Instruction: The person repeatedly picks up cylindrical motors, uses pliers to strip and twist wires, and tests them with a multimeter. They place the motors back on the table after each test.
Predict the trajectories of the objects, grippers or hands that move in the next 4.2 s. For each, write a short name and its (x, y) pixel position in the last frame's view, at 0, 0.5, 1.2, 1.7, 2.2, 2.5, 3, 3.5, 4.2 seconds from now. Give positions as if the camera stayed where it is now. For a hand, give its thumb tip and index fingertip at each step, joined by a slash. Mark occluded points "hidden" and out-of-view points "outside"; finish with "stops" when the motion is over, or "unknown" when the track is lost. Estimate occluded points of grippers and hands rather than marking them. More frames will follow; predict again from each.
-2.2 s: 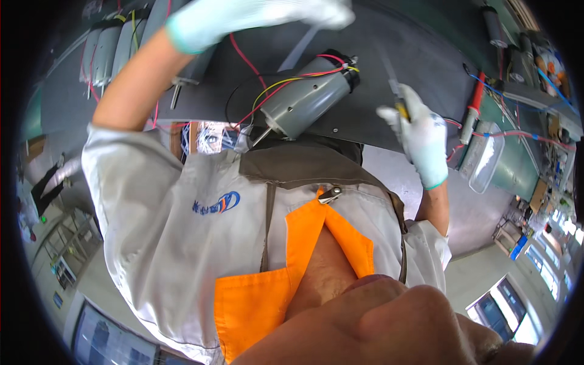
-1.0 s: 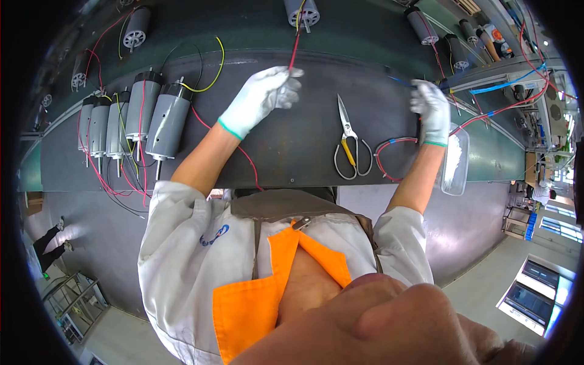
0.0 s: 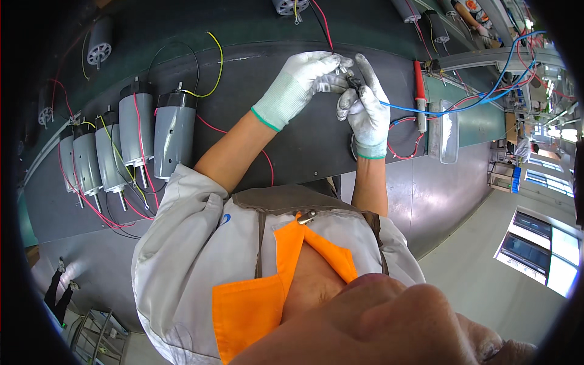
grey cylindrical motor: (174, 136) (174, 136) (174, 136) (174, 136) (174, 136) (174, 136) (181, 122) (239, 138) (262, 136)
red test probe: (420, 96) (420, 96) (392, 72) (330, 45) (410, 84) (419, 101) stops
blue test lead with clip: (392, 107) (380, 94) (359, 97) (354, 97) (351, 89) (328, 100) (411, 69) stops
left hand: (334, 58)/(348, 63) (333, 56)/(347, 63) (304, 59)/(319, 56) (295, 59)/(313, 54) (300, 56)/(316, 58) (284, 39)/(292, 49) (194, 141)/(159, 105) (251, 142)/(203, 101) (242, 106)/(262, 78)
right hand: (369, 88)/(357, 60) (355, 79)/(344, 51) (402, 90)/(404, 82) (355, 57)/(347, 45) (407, 104)/(416, 89) (369, 100)/(350, 84) (327, 113)/(320, 101) (276, 139)/(269, 126) (290, 97)/(277, 73)

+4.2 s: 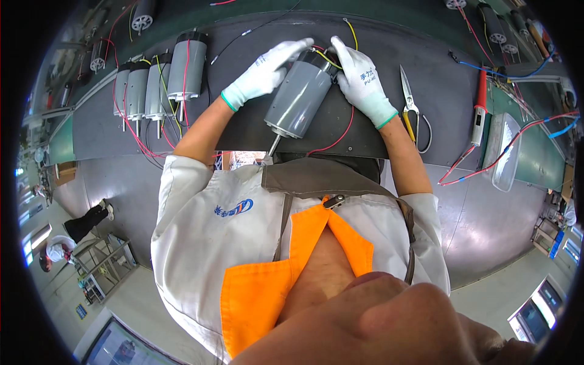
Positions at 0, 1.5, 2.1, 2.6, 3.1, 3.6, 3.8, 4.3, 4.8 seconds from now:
grey cylindrical motor: (300, 95) (314, 93) (301, 99) (305, 107) (310, 102) (305, 106) (304, 106) (311, 108) (322, 112)
white cable tie: hidden hidden hidden hidden (430, 137) (293, 90) (308, 57) (328, 67) (350, 69)
left hand: (290, 66)/(311, 42) (306, 51)/(299, 78) (288, 53)/(272, 76) (297, 64)/(279, 87) (315, 66)/(286, 86) (302, 56)/(296, 82) (303, 64)/(303, 70) (314, 73)/(318, 71) (337, 77)/(344, 69)
right hand: (341, 69)/(327, 40) (232, 146)/(236, 139) (521, 149)/(520, 145) (495, 118)/(497, 117) (482, 127)/(479, 115) (318, 108)/(310, 94) (329, 87)/(324, 71) (344, 67)/(339, 47) (350, 72)/(341, 61)

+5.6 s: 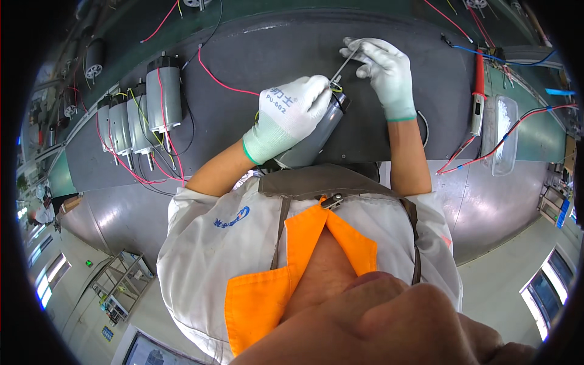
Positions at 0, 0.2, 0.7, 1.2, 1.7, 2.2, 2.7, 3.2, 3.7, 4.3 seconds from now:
grey cylindrical motor: (315, 132) (310, 134) (312, 135) outside stops
yellow-handled scissors: (422, 123) (422, 123) (422, 123) (408, 134) (371, 124) (417, 117) stops
blue test lead with clip: (467, 49) (467, 49) (467, 49) (467, 49) (467, 49) (467, 49) (467, 49) (411, 49) (409, 95) (386, 75)
white cable tie: (345, 64) (339, 86) (355, 86) (364, 61) (364, 64) hidden hidden hidden hidden hidden
left hand: (322, 94)/(324, 88) (320, 100)/(318, 95) (310, 110)/(314, 94) (364, 68)/(361, 72) (378, 56)/(383, 50) (288, 146)/(286, 97) outside (306, 50)/(326, 55) (315, 36)/(333, 42) (314, 40)/(336, 42)
right hand: (363, 42)/(350, 43) (357, 65)/(337, 73) (369, 58)/(361, 54) (405, 163)/(418, 134) (359, 144)/(377, 107) (361, 127)/(365, 124) (339, 17)/(329, 7) (407, 50)/(401, 52) (368, 83)/(351, 39) (341, 70)/(336, 29)

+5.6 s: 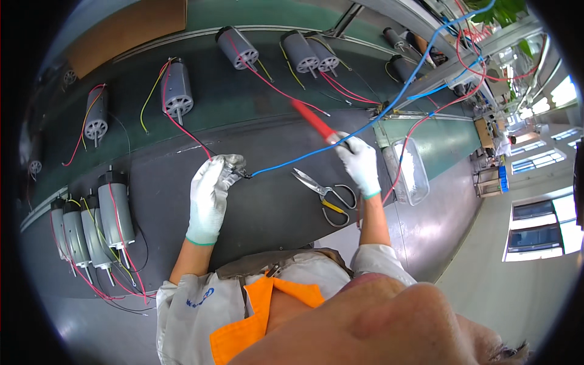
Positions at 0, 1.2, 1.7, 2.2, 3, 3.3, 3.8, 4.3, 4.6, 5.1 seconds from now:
grey cylindrical motor: (237, 47) (217, 75) (226, 218) (223, 219) (238, 230) (243, 231) (238, 242) (234, 239) (233, 235) (238, 236)
red test probe: (321, 126) (373, 150) stops
blue test lead with clip: (281, 165) (359, 124) stops
white cable tie: hidden hidden hidden hidden hidden hidden (233, 211) (211, 194) (205, 202) (231, 182)
left hand: (216, 160)/(229, 156) (222, 149)/(215, 128) (208, 196)/(200, 171) (198, 178)/(190, 211) (218, 188)/(206, 212) (232, 212)/(214, 216) (224, 197)/(206, 228) (210, 192)/(215, 201) (203, 201)/(212, 203) (227, 192)/(228, 191)
right hand: (338, 148)/(340, 135) (237, 94)/(250, 65) (258, 167)/(247, 149) (203, 296)/(194, 286) (406, 157)/(408, 156) (439, 158)/(434, 150) (258, 205)/(243, 196) (247, 214)/(239, 204) (244, 228)/(240, 221) (248, 182)/(241, 171)

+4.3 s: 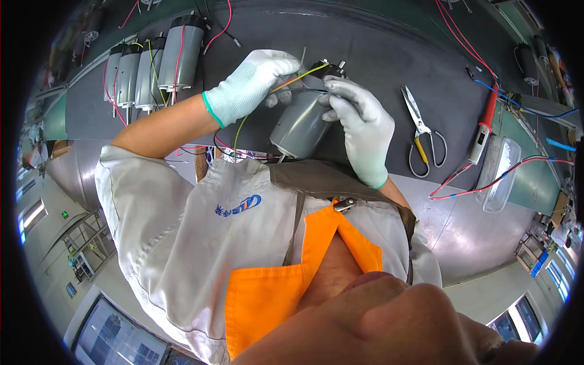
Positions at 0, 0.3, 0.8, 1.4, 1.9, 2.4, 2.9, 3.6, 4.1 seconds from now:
grey cylindrical motor: (306, 119) (307, 116) (312, 122) (324, 128) (329, 127) (327, 135) (319, 130) outside outside
yellow-handled scissors: (422, 130) (422, 130) (422, 130) (422, 130) (422, 130) (422, 130) (422, 130) (420, 150) (415, 135)
white cable tie: (302, 62) (290, 68) (331, 60) (353, 75) (372, 78) (398, 76) (376, 89) (392, 70) hidden
left hand: (302, 61)/(303, 73) (288, 67)/(298, 74) (322, 68)/(323, 69) (350, 79)/(351, 74) (342, 82)/(345, 69) (359, 108)/(354, 100) (338, 105)/(358, 92) (414, 63)/(400, 67) (323, 96)/(327, 95)
right hand: (334, 101)/(331, 86) (322, 115)/(321, 105) (352, 68)/(349, 54) (363, 76)/(353, 65) (390, 69)/(387, 68) (410, 68)/(391, 64) (401, 55)/(388, 52) (400, 166)/(414, 132) (403, 147)/(422, 120)

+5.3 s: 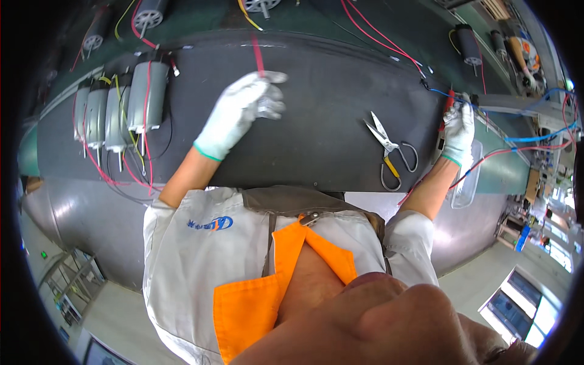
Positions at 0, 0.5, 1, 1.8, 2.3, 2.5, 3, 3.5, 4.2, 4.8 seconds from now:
grey cylindrical motor: hidden hidden hidden outside outside outside outside outside (407, 24) (432, 19)
red test probe: (447, 109) (447, 109) (447, 109) (432, 97) (298, 31) (356, 46) (443, 123) stops
blue test lead with clip: (447, 95) (372, 119) (358, 100) (327, 85) (331, 83) (332, 75) (316, 89) (382, 95) (460, 114) (460, 114)
left hand: (264, 80)/(280, 77) (284, 60)/(302, 61) (281, 60)/(297, 58) (254, 57)/(273, 52) (254, 59)/(274, 52) (253, 55)/(273, 50) (249, 45)/(260, 52) outside outside outside
right hand: (461, 106)/(458, 98) (326, 105)/(321, 69) (315, 89)/(309, 50) (430, 122)/(439, 111) (329, 49)/(326, 34) (382, 76)/(380, 57) (346, 94)/(325, 72) outside (422, 53)/(432, 37) (298, 38)/(306, 17)

